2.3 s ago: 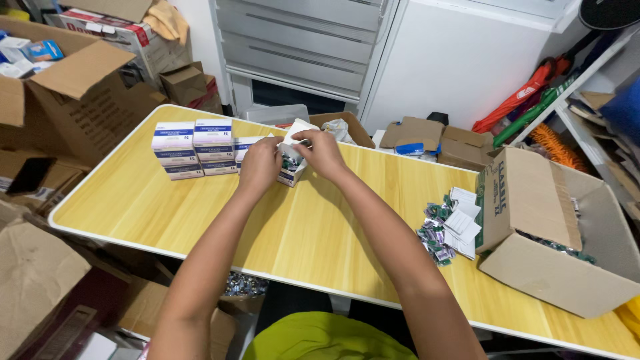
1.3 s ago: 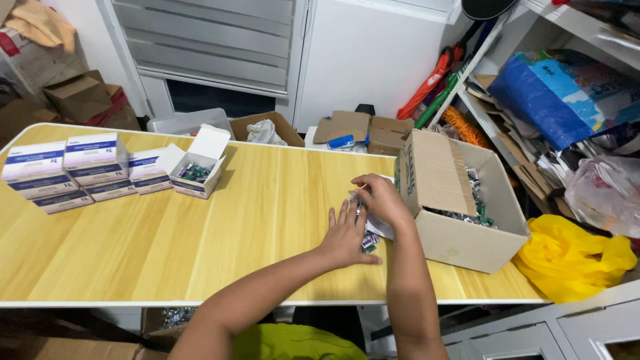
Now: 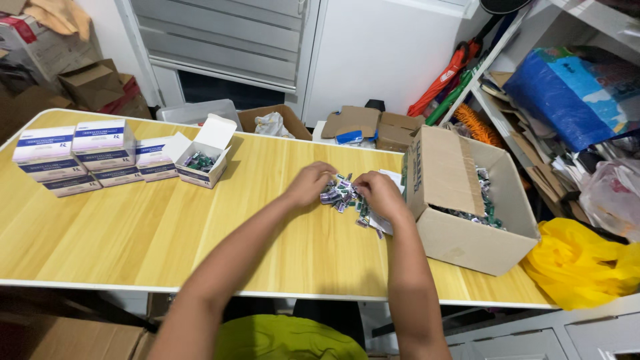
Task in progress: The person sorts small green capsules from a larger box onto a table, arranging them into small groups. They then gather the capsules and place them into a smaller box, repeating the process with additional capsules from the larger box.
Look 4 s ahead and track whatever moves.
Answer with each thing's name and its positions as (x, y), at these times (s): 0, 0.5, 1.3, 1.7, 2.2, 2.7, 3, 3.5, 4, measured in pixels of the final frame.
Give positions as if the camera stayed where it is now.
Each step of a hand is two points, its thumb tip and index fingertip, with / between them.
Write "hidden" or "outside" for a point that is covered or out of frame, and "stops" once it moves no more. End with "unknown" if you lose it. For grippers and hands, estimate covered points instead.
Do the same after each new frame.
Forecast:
pile of green blister capsules: (343, 195) (329, 186) (330, 174) stops
left hand: (329, 177)/(334, 174) (295, 204)/(294, 195) (282, 203)/(283, 194) (277, 204)/(280, 192) (282, 192)/(280, 191) (273, 188)/(274, 189) (281, 208)/(278, 198) (275, 198)/(280, 192) (273, 214)/(282, 199)
right hand: (360, 190)/(356, 186) (335, 202)/(331, 199) (328, 202)/(325, 196) (314, 210)/(315, 207) (325, 198)/(325, 194) (321, 200)/(324, 198) (321, 199)/(322, 197) (318, 201)/(318, 200) (314, 202)/(316, 200)

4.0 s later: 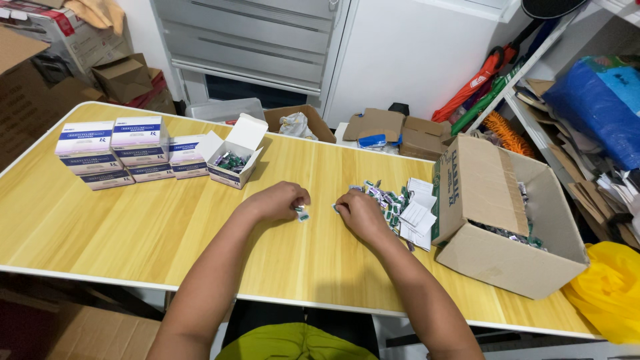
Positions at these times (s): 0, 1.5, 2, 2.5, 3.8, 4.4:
small group of green blister capsules: (301, 213) (307, 217) (307, 217) (307, 217) (307, 217) (313, 217)
left hand: (294, 218)/(304, 203) (311, 207)/(308, 197) (311, 208)/(308, 197) (310, 209)/(307, 197) (307, 205)/(306, 201) (307, 228)/(307, 221)
right hand: (338, 208)/(339, 206) (370, 218)/(366, 209) (379, 225)/(372, 216) (376, 224)/(370, 217) (359, 224)/(358, 211) (353, 217)/(351, 214)

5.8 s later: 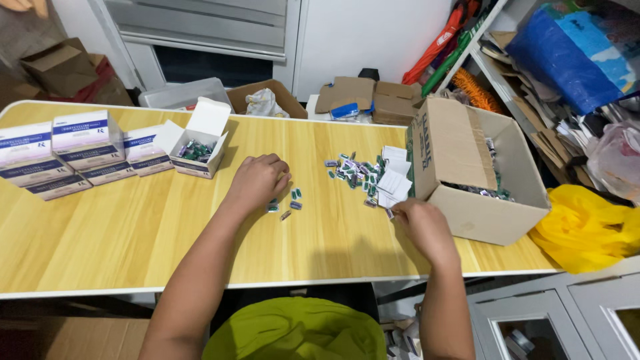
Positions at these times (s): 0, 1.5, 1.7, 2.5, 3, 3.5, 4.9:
folded white paper leaflets: (395, 179) (382, 173) (394, 181) stops
small group of green blister capsules: (288, 204) (288, 204) (288, 204) (288, 204) (288, 204) (288, 204) (262, 203)
left hand: (286, 178)/(283, 176) (285, 182)/(282, 179) (285, 181)/(282, 178) (281, 181)/(278, 176) (255, 174)/(253, 169) (254, 181)/(262, 174) (241, 183)/(240, 185)
right hand: (397, 216)/(394, 211) (378, 191)/(371, 183) (406, 182)/(404, 178) (335, 221)/(334, 218) (274, 169)/(276, 162) (285, 177)/(282, 173) (272, 198)/(270, 191)

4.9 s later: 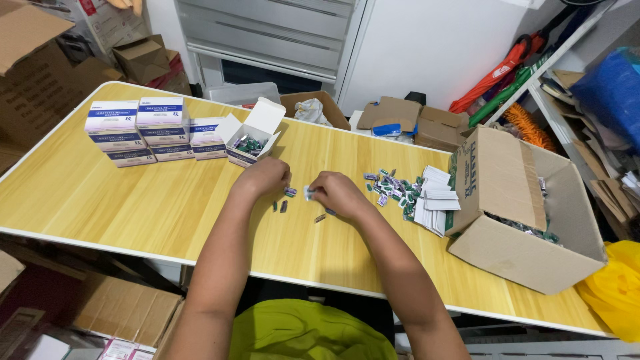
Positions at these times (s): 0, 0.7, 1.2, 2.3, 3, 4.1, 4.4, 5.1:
small group of green blister capsules: (303, 201) (304, 198) (303, 197) (298, 203) (292, 213) (300, 210) (295, 215) hidden
left hand: (284, 179)/(283, 181) (287, 177)/(284, 178) (286, 178)/(284, 178) (284, 175)/(283, 175) (283, 173)/(282, 174) (307, 232)/(297, 180) (312, 221)/(310, 206) (223, 183)/(215, 181)
right hand: (313, 198)/(312, 190) (324, 196)/(323, 191) (320, 222)/(327, 204) (292, 217)/(278, 212) (307, 186)/(304, 182) (326, 176)/(320, 174) (315, 185)/(313, 182) (375, 162)/(373, 159)

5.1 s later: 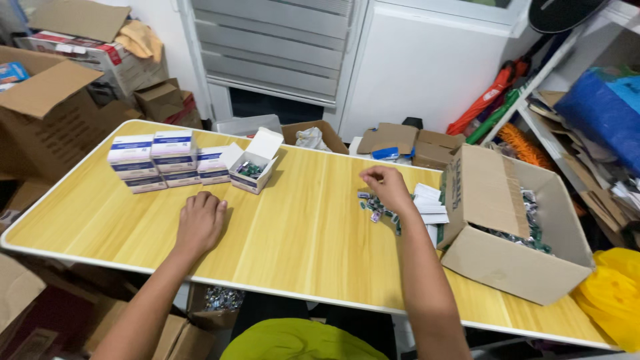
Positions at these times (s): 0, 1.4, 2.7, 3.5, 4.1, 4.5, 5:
small group of green blister capsules: hidden (303, 225) (316, 225) stops
left hand: (225, 203)/(218, 202) (311, 226)/(306, 220) (316, 198)/(309, 198) stops
right hand: (365, 180)/(363, 177) (370, 202)/(366, 197) (329, 226)/(326, 218) (380, 211)/(374, 202) (366, 198)/(365, 195) (380, 201)/(378, 197) (361, 207)/(365, 203)

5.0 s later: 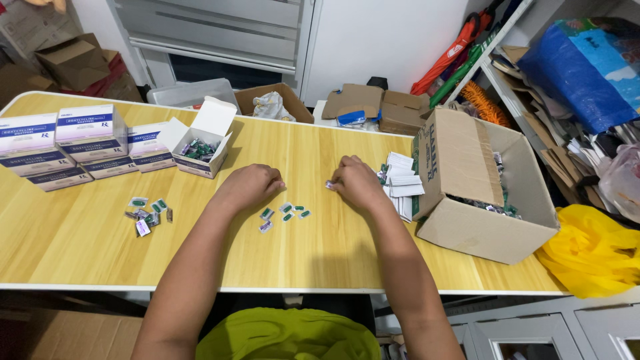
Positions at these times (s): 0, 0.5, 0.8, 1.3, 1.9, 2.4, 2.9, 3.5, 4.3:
small group of green blister capsules: (283, 215) (283, 215) (283, 215) (283, 215) (283, 215) (283, 215) (283, 215) (283, 215) (267, 213)
left hand: (282, 185)/(274, 186) (278, 180)/(272, 182) (279, 181)/(272, 183) (278, 182)/(271, 183) (279, 183)/(272, 184) (275, 183)/(269, 184) (267, 181)/(262, 177) (260, 180)/(255, 179) (259, 177)/(253, 177)
right hand: (329, 189)/(333, 184) (361, 177)/(358, 168) (356, 192)/(348, 177) (355, 190)/(352, 184) (348, 187)/(345, 184) (352, 195)/(345, 187) (309, 198)/(307, 192) (294, 209)/(291, 203) (273, 208)/(272, 199)

